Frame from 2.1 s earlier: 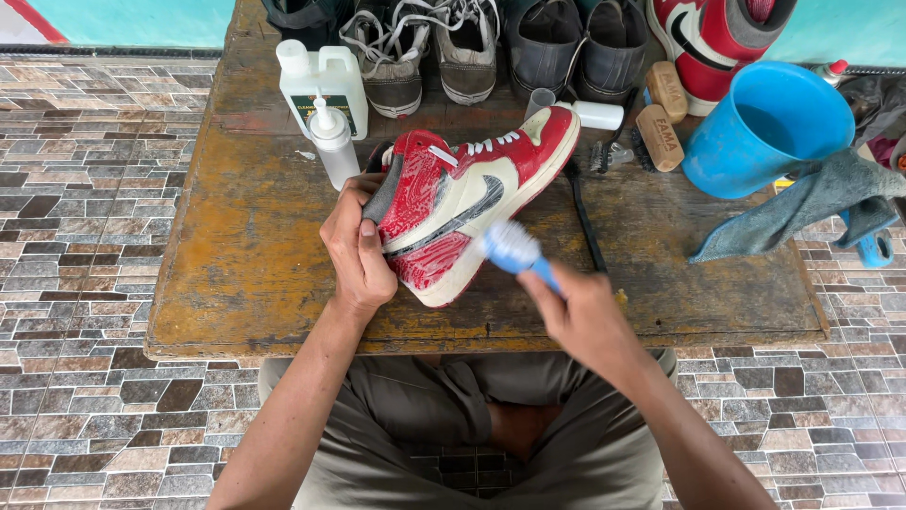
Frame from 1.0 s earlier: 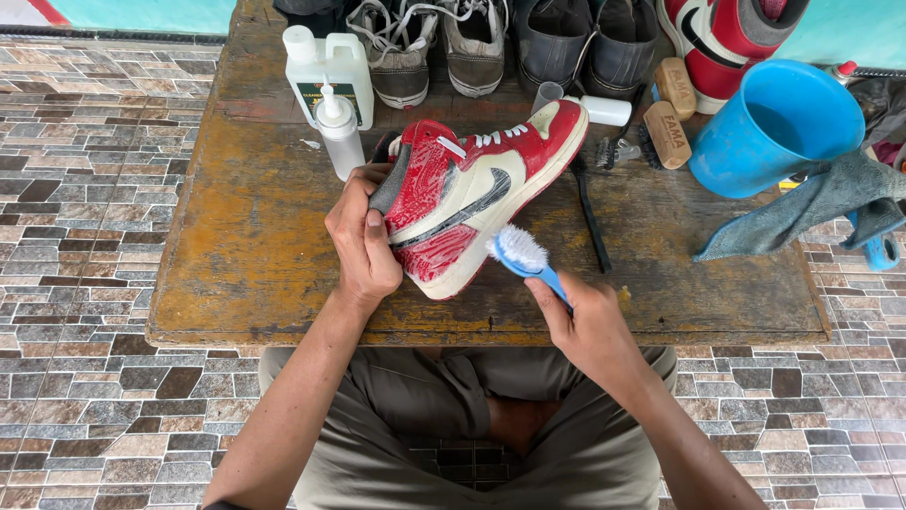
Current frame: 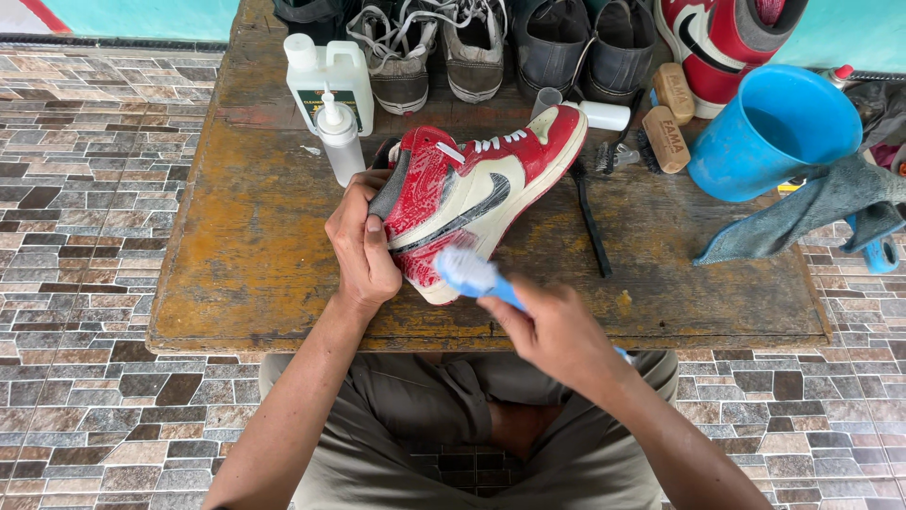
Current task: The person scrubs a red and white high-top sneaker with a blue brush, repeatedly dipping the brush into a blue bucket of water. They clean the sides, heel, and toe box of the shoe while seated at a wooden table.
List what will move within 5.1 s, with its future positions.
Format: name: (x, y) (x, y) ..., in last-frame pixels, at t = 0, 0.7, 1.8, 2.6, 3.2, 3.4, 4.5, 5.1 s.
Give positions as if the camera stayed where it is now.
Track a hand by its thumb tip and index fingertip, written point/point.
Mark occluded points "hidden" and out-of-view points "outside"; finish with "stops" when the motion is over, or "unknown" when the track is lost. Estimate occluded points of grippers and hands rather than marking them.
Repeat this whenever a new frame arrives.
red and white high-top sneaker: (464, 194) (468, 195) (507, 205) (491, 211) (487, 214) (487, 216) (467, 225) (468, 231)
blue brush with white bristles: (498, 288) (582, 209) (666, 205) (831, 130) (819, 137) (842, 123) (549, 267) (558, 253)
left hand: (358, 219)/(387, 214) (364, 224)/(389, 218) (460, 182)/(453, 154) (479, 257)/(423, 277) (496, 245)/(470, 258) (488, 235)/(462, 251) (465, 199)/(425, 226) (471, 206)/(450, 244)
right hand: (489, 301)/(499, 315) (572, 215)/(567, 257) (652, 216)/(655, 232) (793, 111)/(805, 103) (772, 123)/(790, 116) (803, 110)/(817, 123) (536, 278)/(542, 291) (547, 263)/(545, 292)

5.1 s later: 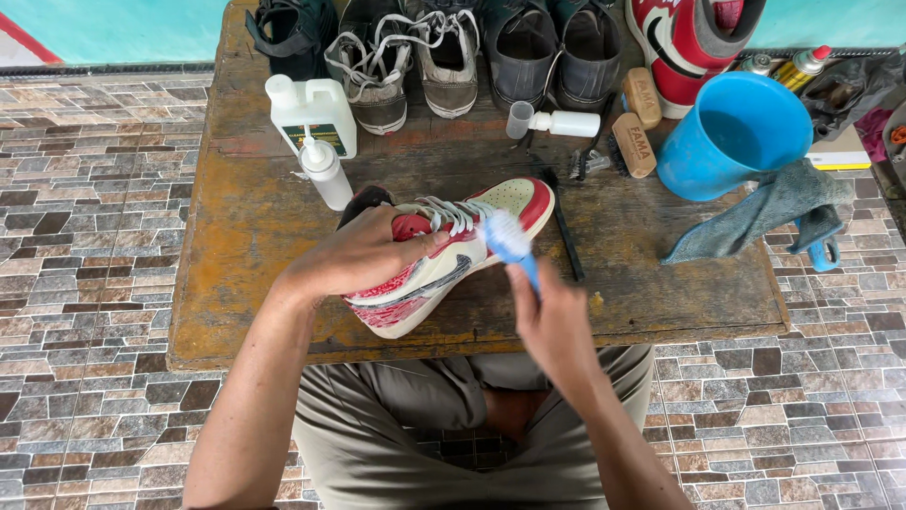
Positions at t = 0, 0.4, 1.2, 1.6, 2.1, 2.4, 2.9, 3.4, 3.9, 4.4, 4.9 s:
red and white high-top sneaker: (439, 252) (434, 251) (430, 248) (430, 248) (428, 243) (423, 240) stops
blue brush with white bristles: (525, 262) (510, 273) (495, 268) (496, 287) (517, 279) (511, 279) (517, 277) (564, 231) (565, 222) (562, 223) (549, 230)
left hand: (440, 230)/(423, 264) (436, 215)/(405, 262) (430, 200)/(391, 255) (433, 201)/(390, 254) (424, 194)/(385, 246) (416, 191)/(382, 243) (410, 189)/(384, 241) (414, 190)/(384, 245) (421, 195)/(388, 246) (424, 198)/(397, 245) (417, 199)/(391, 244)
right hand: (515, 272)/(516, 297) (503, 282)/(503, 301) (485, 281)/(478, 302) (483, 296)/(483, 317) (505, 290)/(503, 302) (497, 286)/(502, 309) (497, 290)/(501, 300) (556, 239)/(554, 272) (553, 232)/(555, 268) (548, 235)/(551, 273) (534, 238)/(547, 276)

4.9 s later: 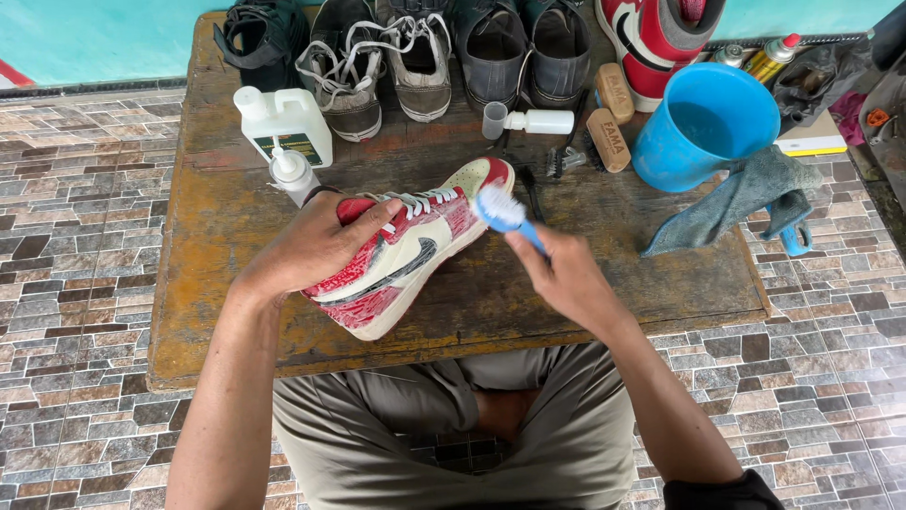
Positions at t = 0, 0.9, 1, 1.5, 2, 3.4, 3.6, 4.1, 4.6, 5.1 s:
blue brush with white bristles: (525, 229) (537, 231) (522, 242) (518, 236) (528, 228) (531, 212) (527, 215) (530, 225) stops
right hand: (511, 238)/(526, 275) (523, 236)/(532, 272) (511, 243)/(530, 280) (510, 241)/(530, 280) (518, 232)/(538, 273) (516, 223)/(531, 262) (519, 217)/(538, 258) (515, 234)/(526, 269) stops

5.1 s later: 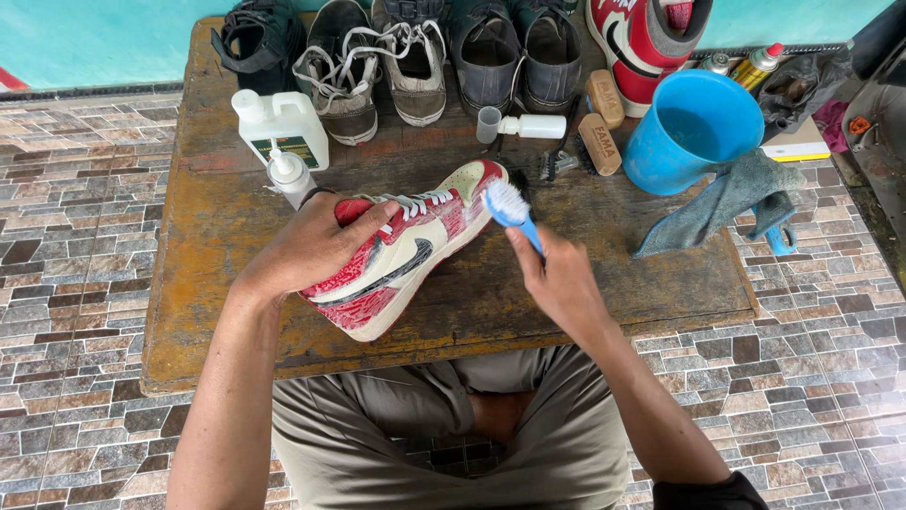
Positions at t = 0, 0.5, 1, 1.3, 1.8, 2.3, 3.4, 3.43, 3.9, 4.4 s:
red and white high-top sneaker: (394, 244) (392, 243) (391, 242) (392, 242) (390, 240) (390, 244) (392, 245) (393, 245) (396, 246) (409, 273)
blue brush with white bristles: (528, 227) (532, 223) (531, 220) (531, 218) (535, 216) (495, 256) (499, 239) (498, 249) (523, 260) (596, 310)
left hand: (383, 203)/(365, 250) (381, 203)/(364, 248) (380, 202)/(362, 248) (381, 201)/(364, 247) (381, 200)/(364, 246) (382, 205)/(367, 249) (378, 204)/(370, 244) (379, 203)/(371, 244) (401, 227)/(392, 240) (400, 295)/(402, 288)
right hand: (511, 234)/(522, 271) (517, 223)/(534, 262) (519, 223)/(529, 262) (519, 223)/(536, 259) (523, 220)/(537, 260) (479, 261)/(510, 297) (487, 247)/(508, 282) (482, 254)/(505, 289) (508, 266)/(532, 300) (588, 311)/(598, 350)

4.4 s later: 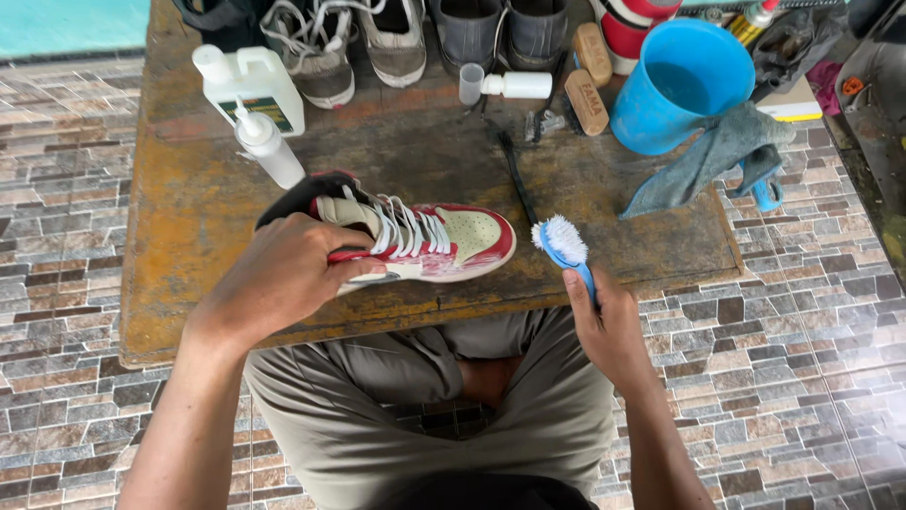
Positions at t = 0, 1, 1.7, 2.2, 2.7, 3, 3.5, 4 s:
blue brush with white bristles: (580, 269) (510, 254) (514, 261) (521, 255) (531, 254) (516, 287) (524, 267) (513, 277)
right hand: (573, 269)/(582, 309) (497, 259)/(518, 290) (498, 269)/(522, 303) (507, 268)/(519, 300) (518, 261)/(526, 303) (514, 277)/(506, 315) (534, 250)/(515, 283) (517, 267)/(502, 300)

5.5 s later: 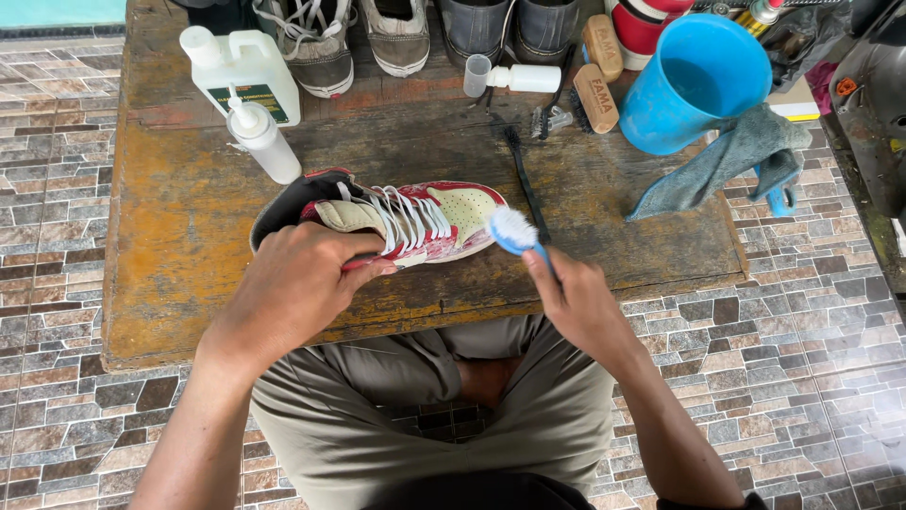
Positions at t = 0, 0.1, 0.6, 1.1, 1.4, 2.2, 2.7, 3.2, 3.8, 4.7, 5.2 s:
red and white high-top sneaker: (382, 225) (390, 226) (445, 190) (435, 170) (429, 169) (426, 165) (428, 164) (426, 164) (403, 175) stops
blue brush with white bristles: (538, 251) (565, 242) (562, 258) (572, 252) (566, 270) (536, 297) (531, 305) (519, 314) (509, 290) (490, 258) (506, 275)
left hand: (383, 263)/(392, 260) (389, 274)/(402, 268) (404, 200)/(408, 195) (363, 223)/(411, 133) (498, 284)/(476, 260) (481, 287)/(471, 259) (483, 289)/(472, 258) (480, 288)/(469, 257) (435, 306)/(420, 277) stops
right hand: (530, 256)/(534, 293) (558, 243)/(556, 287) (559, 252)/(564, 301) (567, 258)/(557, 281) (564, 275)/(550, 304) (521, 306)/(523, 335) (518, 312)/(516, 335) (507, 324)/(513, 342) (487, 308)/(501, 319) (487, 261)/(508, 297) (493, 287)/(509, 319)

